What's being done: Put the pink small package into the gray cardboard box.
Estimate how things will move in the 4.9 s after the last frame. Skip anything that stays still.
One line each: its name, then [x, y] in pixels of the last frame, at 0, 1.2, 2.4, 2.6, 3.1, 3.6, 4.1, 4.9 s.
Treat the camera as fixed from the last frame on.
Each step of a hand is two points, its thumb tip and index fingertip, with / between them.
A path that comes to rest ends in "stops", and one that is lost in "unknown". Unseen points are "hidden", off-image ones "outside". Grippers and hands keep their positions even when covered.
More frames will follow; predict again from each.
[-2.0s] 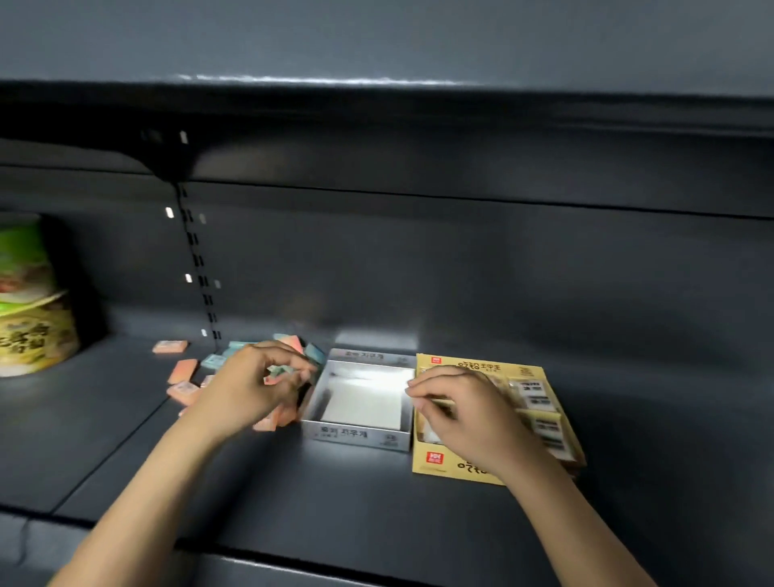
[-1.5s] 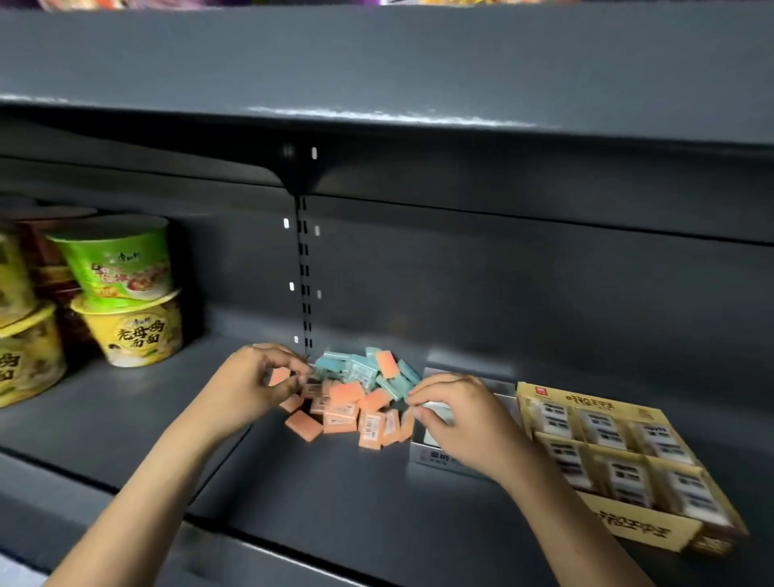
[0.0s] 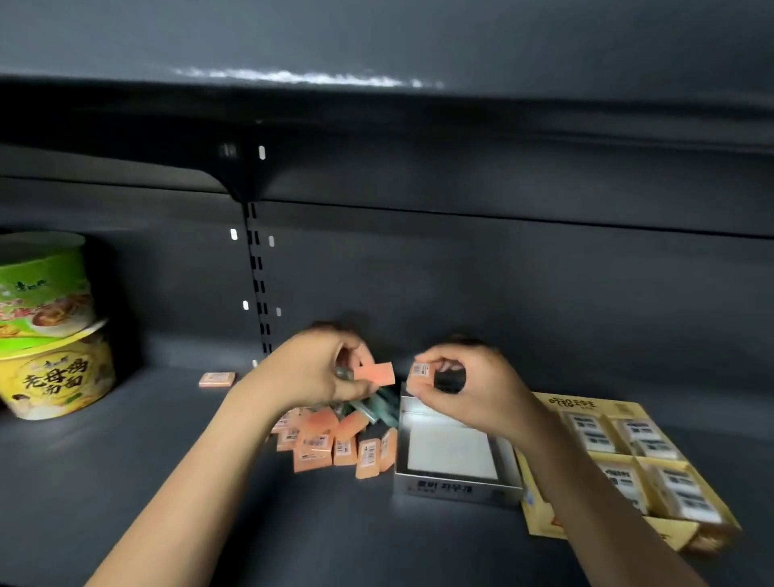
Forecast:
pink eraser packet: [375, 374] [423, 408] [423, 416] [423, 415] [422, 414] stops
pink eraser packet: [421, 374] [469, 407] [449, 418] [449, 417] [446, 417] hidden hidden hidden
pink eraser packet: [388, 449] [388, 449] [388, 449] [388, 449] [388, 449] [388, 449] [388, 448] [410, 397]
left hand: [374, 391]/[371, 373] [419, 420]/[421, 404] [413, 401]/[420, 398] [418, 406]/[423, 395] [420, 404]/[422, 397] [332, 384]/[335, 372] [323, 478]/[330, 440] [327, 428]/[331, 423]
right hand: [409, 387]/[413, 363] [458, 402]/[468, 400] [473, 418]/[454, 424] [471, 415]/[460, 424] [466, 423]/[457, 434] [432, 402]/[422, 411] [354, 467]/[376, 432] [393, 417]/[400, 388]

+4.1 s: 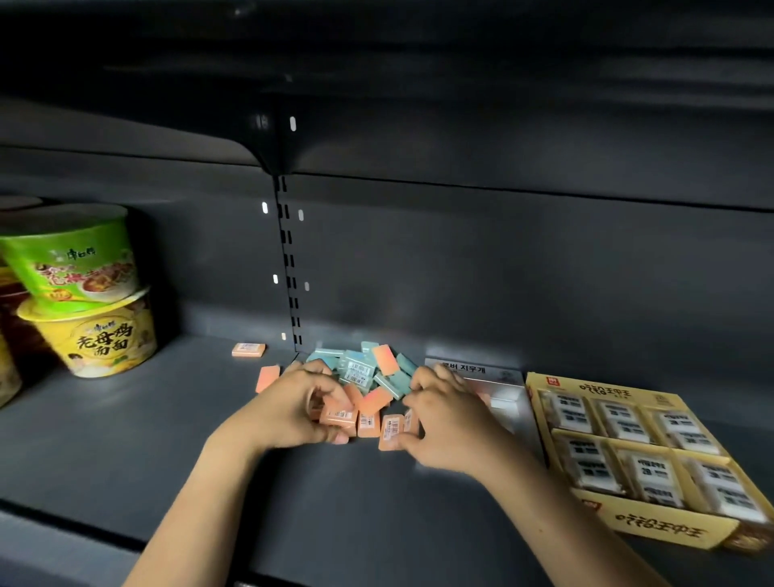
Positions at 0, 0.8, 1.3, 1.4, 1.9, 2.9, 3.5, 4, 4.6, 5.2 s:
pink eraser packet: [339, 415] [345, 405] [439, 389] [447, 401] [442, 413] stops
pink eraser packet: [411, 422] [436, 374] [491, 366] [501, 379] [507, 394] [501, 398] [500, 402] [501, 403] stops
left hand: [348, 447]/[356, 411] [352, 400]/[356, 395] [441, 377]/[442, 381] [456, 393]/[455, 391] [449, 402]/[456, 397] [460, 413]/[454, 395] [458, 411]/[452, 395] [453, 406]/[447, 392] [375, 347]/[382, 347] [379, 426]/[383, 406]
right hand: [378, 438]/[400, 406] [418, 393]/[425, 365] [491, 367]/[469, 344] [498, 379]/[479, 355] [515, 396]/[495, 389] [506, 401]/[493, 395] [513, 387]/[495, 383] [511, 384]/[497, 383] [495, 382]/[491, 385] [377, 453]/[390, 430]

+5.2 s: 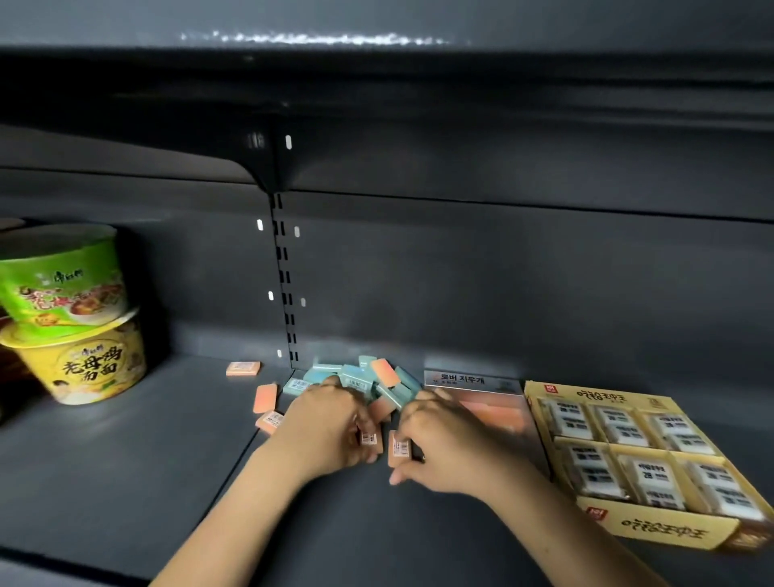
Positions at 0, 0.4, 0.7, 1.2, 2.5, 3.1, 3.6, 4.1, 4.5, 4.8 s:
pink eraser packet: [370, 439] [370, 432] [370, 419] [402, 378] [472, 424] stops
pink eraser packet: [400, 448] [398, 455] [400, 444] [483, 380] [510, 419] [509, 423] [512, 430] [507, 429] [505, 430] [502, 432]
left hand: [382, 442]/[385, 421] [384, 446]/[382, 410] [367, 406]/[367, 404] [385, 368]/[401, 376] [479, 433]/[466, 403] [479, 428]/[473, 407] [464, 420]/[470, 404] stops
right hand: [381, 471]/[393, 446] [392, 456]/[399, 449] [398, 442]/[414, 452] [489, 364]/[479, 362] [513, 401]/[512, 408] [508, 405]/[507, 410] [507, 408]/[501, 409] [511, 412]/[496, 405] [521, 398]/[499, 397] [511, 417]/[499, 405]

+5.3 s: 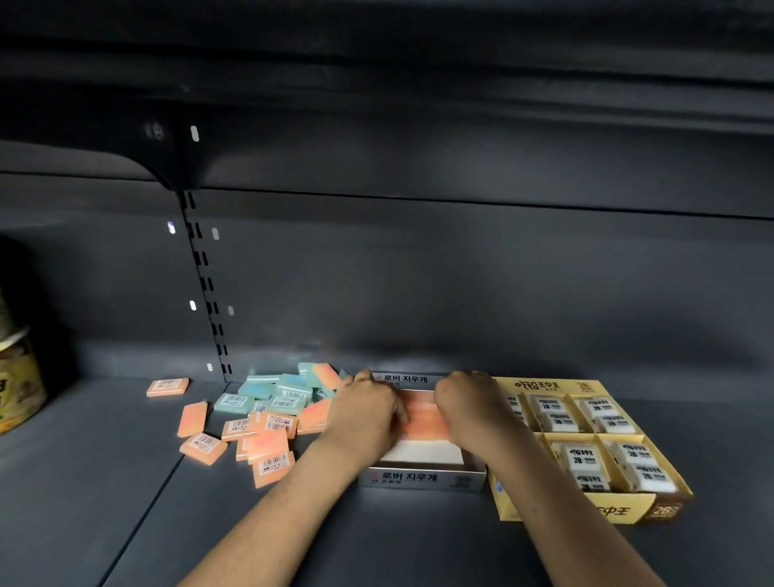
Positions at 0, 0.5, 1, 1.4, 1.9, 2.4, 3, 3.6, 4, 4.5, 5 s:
pink eraser packet: [203, 448] [203, 448] [203, 448] [201, 448] [205, 430] [325, 378] [385, 400] [385, 405] stops
pink eraser packet: [273, 468] [273, 468] [273, 468] [271, 471] [263, 462] [400, 372] [418, 403] stops
left hand: [399, 410]/[412, 405] [391, 410]/[399, 401] [217, 408]/[230, 398] [194, 470]/[213, 448] [204, 421]/[206, 429] [323, 370]/[330, 374] [384, 391]/[387, 386] [394, 404]/[388, 390] [374, 389]/[378, 387] [228, 404]/[231, 397] [204, 442]/[199, 419]
right hand: [460, 400]/[446, 396] [461, 408]/[446, 403] [329, 421]/[319, 428] [277, 465]/[271, 454] [269, 456]/[270, 457] [399, 376]/[395, 368] [427, 394]/[422, 394] [429, 399]/[430, 401] [419, 396]/[429, 402] [375, 383]/[370, 388] [287, 421]/[284, 422]

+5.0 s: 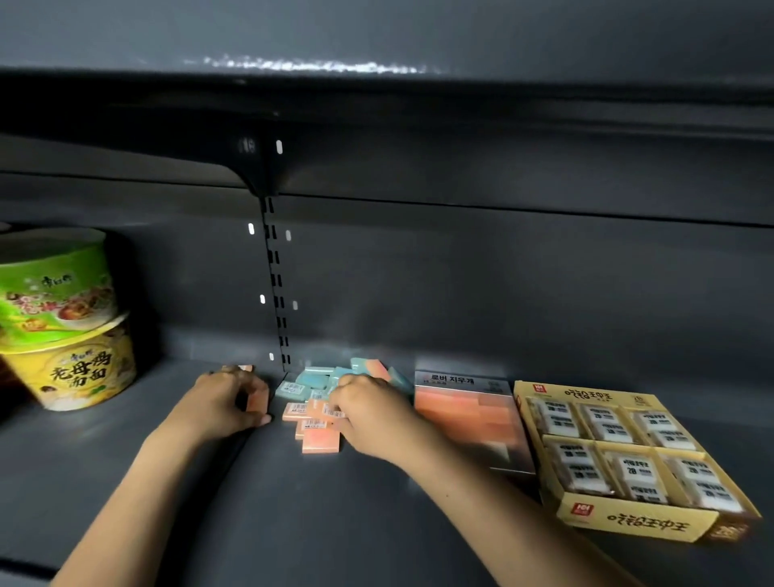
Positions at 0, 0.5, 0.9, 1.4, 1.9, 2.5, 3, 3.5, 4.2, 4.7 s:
pink eraser packet: [258, 401] [253, 391] [293, 357] [423, 386] [433, 419] stops
pink eraser packet: [331, 411] [318, 406] [370, 370] [485, 373] [497, 403] [493, 409] stops
pink eraser packet: [296, 411] [296, 411] [296, 411] [296, 411] [296, 411] [296, 411] [296, 411] [296, 411] [294, 411] [279, 393]
pink eraser packet: [321, 441] [321, 441] [321, 441] [321, 441] [321, 441] [321, 441] [321, 441] [321, 441] [312, 450] [341, 419]
left hand: [267, 423]/[263, 402] [267, 410]/[257, 384] [292, 387]/[311, 342] [397, 384]/[441, 379] [421, 408]/[444, 409] [435, 407]/[442, 406] [437, 406]/[440, 403] [334, 380]/[348, 372] [294, 424]/[295, 408] [269, 381]/[273, 392]
right hand: [344, 410]/[340, 410] [345, 398]/[332, 392] [382, 371]/[373, 376] [497, 363]/[483, 358] [506, 386]/[488, 390] [507, 388]/[488, 385] [490, 402]/[484, 406] [461, 381]/[454, 392] [315, 452]/[323, 428] [345, 416]/[350, 426]

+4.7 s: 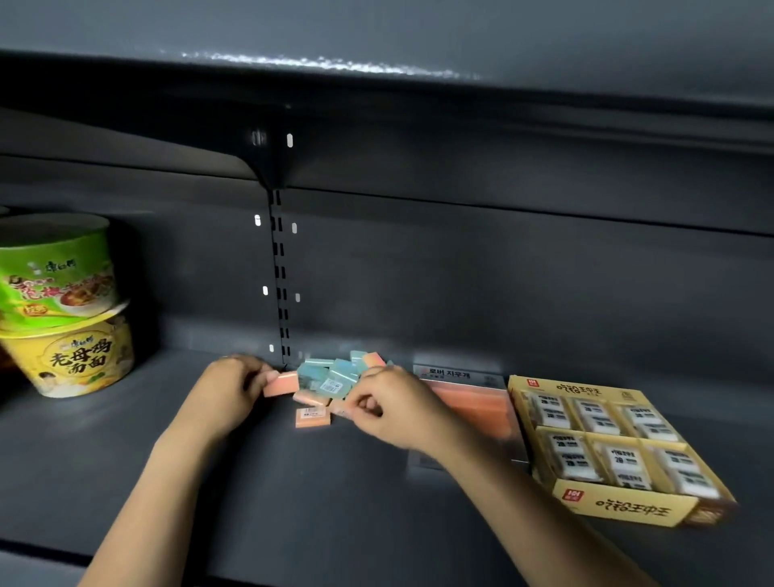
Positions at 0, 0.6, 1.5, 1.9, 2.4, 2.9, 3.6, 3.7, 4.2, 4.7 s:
pink eraser packet: [281, 384] [453, 402] [462, 417] stops
pink eraser packet: [345, 408] [492, 391] [495, 420] [494, 420] hidden hidden hidden hidden [492, 422] hidden
pink eraser packet: [311, 398] [311, 398] [311, 398] [311, 398] [311, 398] [311, 401] [337, 367] [358, 361] [431, 382] [431, 391]
pink eraser packet: [364, 403] [364, 403] [364, 403] [364, 403] [364, 403] [362, 403] [404, 375] [423, 371] [469, 384] [462, 394]
left hand: [270, 372]/[274, 382] [445, 389]/[437, 400] [462, 426]/[457, 406] [459, 419]/[452, 400] [323, 366]/[333, 363] [308, 406]/[310, 399] [332, 356]/[339, 366] [352, 351]/[358, 357] [423, 368]/[421, 378] [432, 389]/[424, 383]
right hand: [347, 406]/[351, 416] [488, 386]/[492, 396] [500, 402]/[491, 405] [495, 400]/[492, 402] [455, 380]/[452, 383] [363, 401]/[358, 378] [400, 385]/[404, 364] [419, 382]/[425, 362] [469, 391]/[469, 371] [473, 387]/[464, 387]

